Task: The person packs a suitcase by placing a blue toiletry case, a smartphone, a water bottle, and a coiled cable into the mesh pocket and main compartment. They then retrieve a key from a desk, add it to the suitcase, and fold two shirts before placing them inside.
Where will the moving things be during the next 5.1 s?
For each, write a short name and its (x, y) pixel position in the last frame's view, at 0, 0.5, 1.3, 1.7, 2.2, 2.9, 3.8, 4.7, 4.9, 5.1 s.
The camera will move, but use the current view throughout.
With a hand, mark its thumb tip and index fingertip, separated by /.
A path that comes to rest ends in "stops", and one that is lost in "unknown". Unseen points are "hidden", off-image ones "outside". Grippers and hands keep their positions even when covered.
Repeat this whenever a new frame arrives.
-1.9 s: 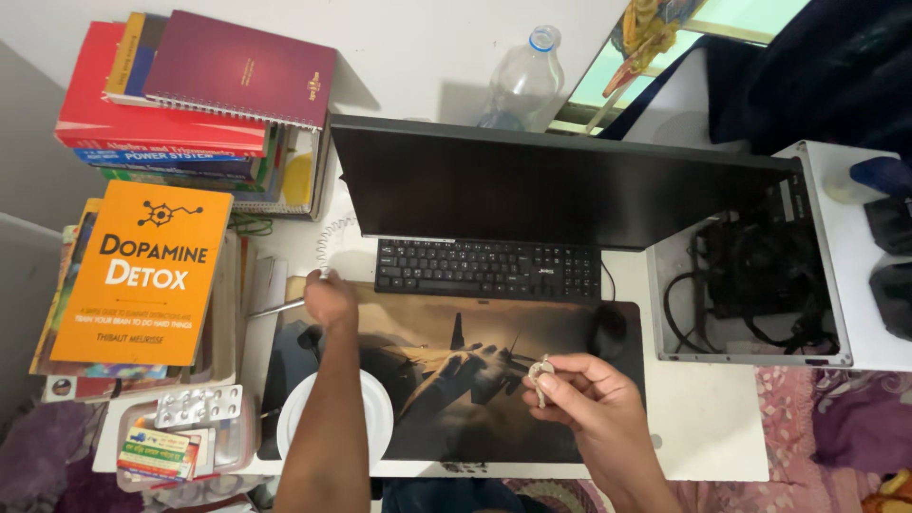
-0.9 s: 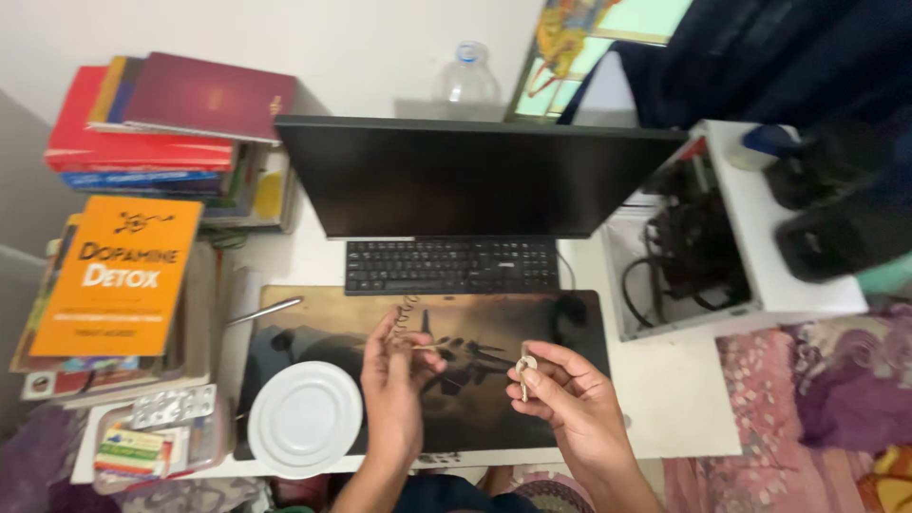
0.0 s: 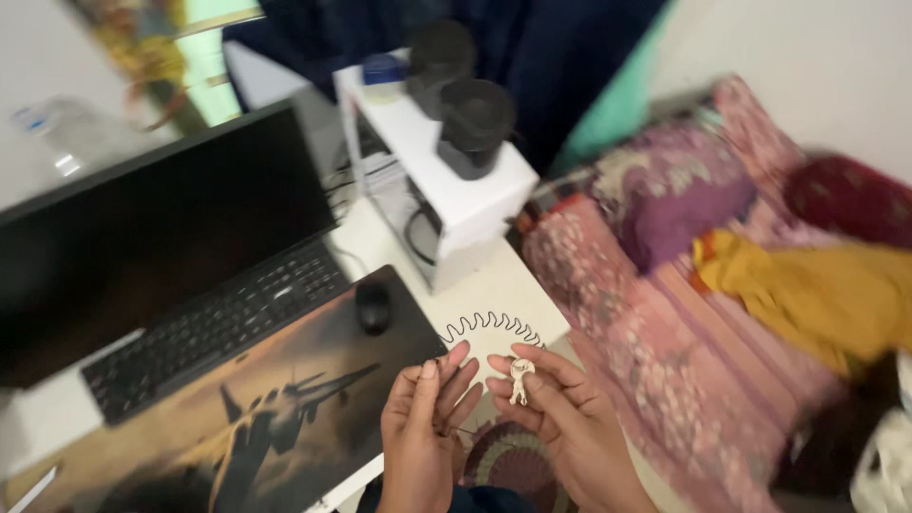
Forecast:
small bunch of silver keys: (520, 378) (651, 410) outside outside outside outside outside outside outside outside
black wavy wire headband: (484, 321) (656, 339) (820, 511) outside outside outside outside outside outside outside
left hand: (425, 366)/(444, 370) (561, 367)/(584, 353) (686, 479)/(707, 485) outside outside outside outside outside outside outside
right hand: (534, 378)/(514, 347) (731, 455)/(660, 383) outside outside outside outside outside outside outside outside

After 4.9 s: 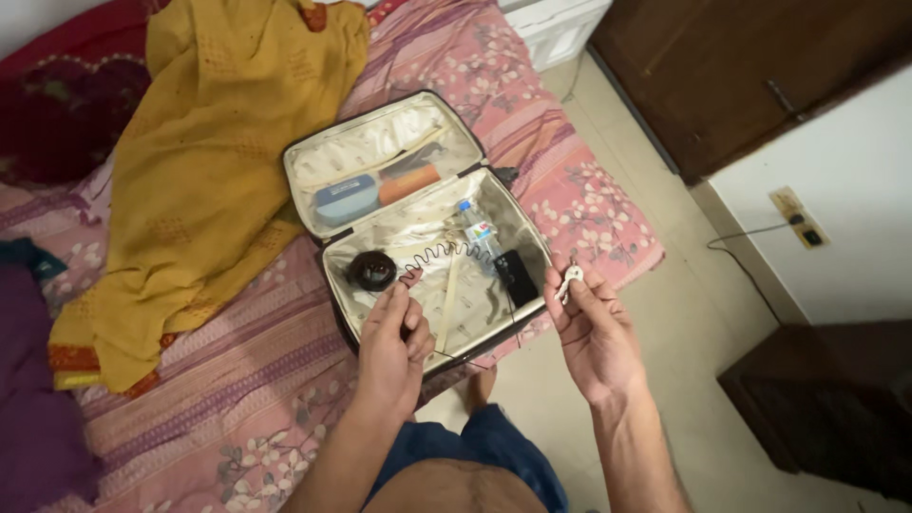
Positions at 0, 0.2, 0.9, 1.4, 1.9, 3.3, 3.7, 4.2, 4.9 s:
small bunch of silver keys: (570, 281) (587, 231) (543, 146) (491, 133) (485, 102) (479, 83) (477, 80) (455, 59) (429, 27)
black wavy wire headband: (446, 251) (492, 208) (479, 129) (455, 93) (464, 67) (461, 58) (471, 54) hidden hidden
left hand: (400, 287)/(416, 284) (446, 250)/(462, 242) (446, 168)/(456, 166) (429, 129)/(434, 127) (448, 88)/(455, 87) (447, 75)/(444, 73) (446, 73)/(439, 71) (448, 60)/(449, 60) (422, 25)/(422, 24)
right hand: (579, 282)/(570, 259) (597, 232)/(586, 219) (547, 151)/(545, 140) (495, 136)/(498, 133) (489, 104)/(490, 101) (482, 87)/(482, 80) (479, 83)/(481, 78) (456, 70)/(463, 61) (438, 32)/(442, 23)

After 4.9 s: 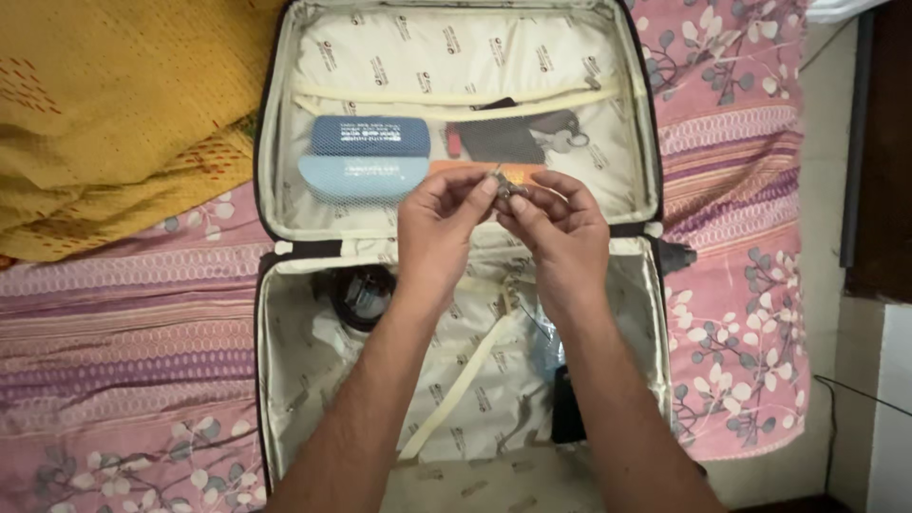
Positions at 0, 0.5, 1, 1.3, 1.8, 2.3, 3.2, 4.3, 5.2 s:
small bunch of silver keys: (504, 187) (448, 128) (412, 75) (393, 59) (404, 59) (407, 74) hidden hidden hidden
left hand: (488, 184)/(490, 176) (437, 127)/(438, 121) (326, 103)/(318, 80) (356, 96)/(344, 93) (349, 89)/(336, 93) (360, 76)/(357, 74) (381, 62)/(378, 48) (416, 410)/(456, 374) outside
right hand: (522, 202)/(534, 177) (467, 133)/(465, 121) (433, 78)/(431, 70) (415, 64)/(413, 58) (420, 59)/(419, 51) (418, 73)/(418, 65) (444, 61)/(431, 60) (557, 461)/(525, 427) outside

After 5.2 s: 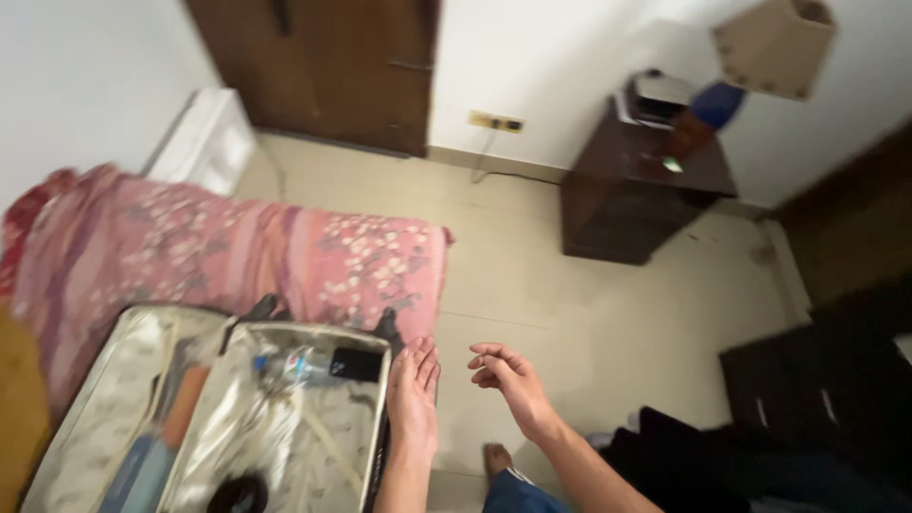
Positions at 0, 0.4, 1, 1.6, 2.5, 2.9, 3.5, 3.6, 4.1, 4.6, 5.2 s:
left hand: (404, 356)/(419, 340) (526, 323)/(533, 311) (686, 262)/(690, 258) (594, 126)/(597, 126) outside outside outside outside outside outside outside
right hand: (489, 359)/(475, 351) (611, 353)/(595, 340) (778, 297)/(763, 285) (652, 164)/(643, 156) outside outside outside outside outside outside outside

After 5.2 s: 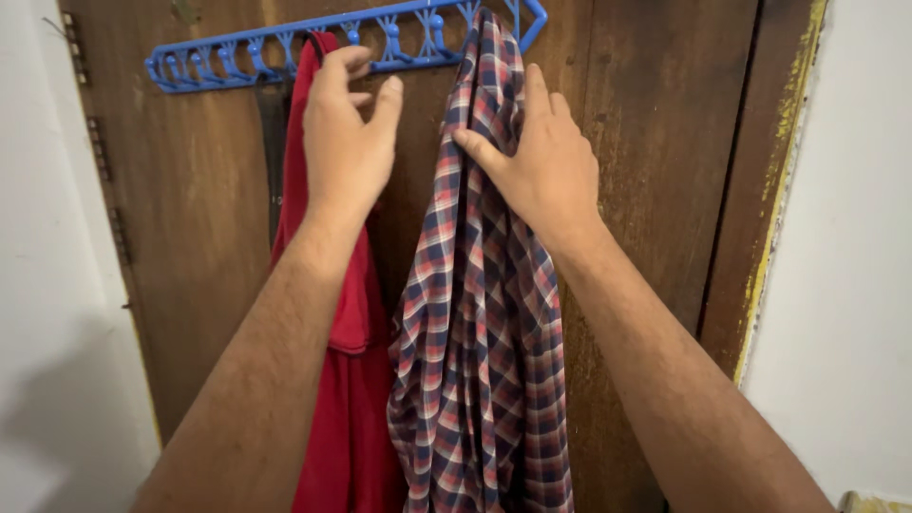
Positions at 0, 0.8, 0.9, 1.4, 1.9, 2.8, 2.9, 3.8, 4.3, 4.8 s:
plaid shirt: (477, 285) (507, 239) (505, 234) (432, 290) (418, 275) (434, 326) (434, 330) outside outside hidden
red polo shirt: (349, 299) (363, 256) (365, 253) (348, 257) (336, 228) (342, 355) (333, 361) outside outside hidden
left hand: (391, 78)/(363, 48) (356, 113)/(322, 99) (356, 105)/(326, 96) (347, 91)/(333, 98) (288, 6)/(275, 2) (394, 217)/(369, 174) (379, 209)/(359, 168) (356, 345)/(303, 295) outside unknown
right hand: (455, 139)/(539, 63) (543, 20)/outside (539, 8)/outside (452, 136)/(448, 112) (421, 94)/(417, 63) (396, 169)/(427, 131) (399, 180)/(420, 134) (376, 484)/(356, 402) outside unknown

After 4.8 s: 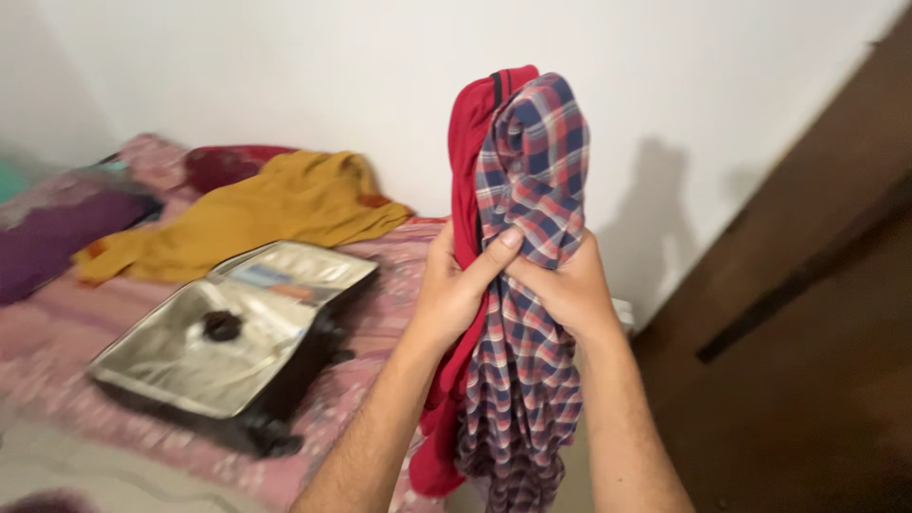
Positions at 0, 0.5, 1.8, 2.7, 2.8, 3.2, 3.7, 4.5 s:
plaid shirt: (524, 299) (244, 361) outside (30, 338) (33, 334) (57, 323) (126, 388) (126, 384)
red polo shirt: (459, 321) (173, 349) outside outside outside (24, 302) (55, 329) (61, 404)
left hand: (512, 235)/(512, 205) (205, 302)/(211, 274) outside (14, 295)/(36, 291) (21, 290)/(45, 288) (36, 273)/(75, 283) (57, 262)/(78, 275) (92, 338)/(93, 330)
right hand: (500, 251)/(514, 210) (214, 323)/(237, 256) outside/(52, 383) (2, 362)/(76, 332) outside/(73, 328) (33, 332)/(84, 325) (124, 385)/(170, 383) (128, 371)/(170, 368)

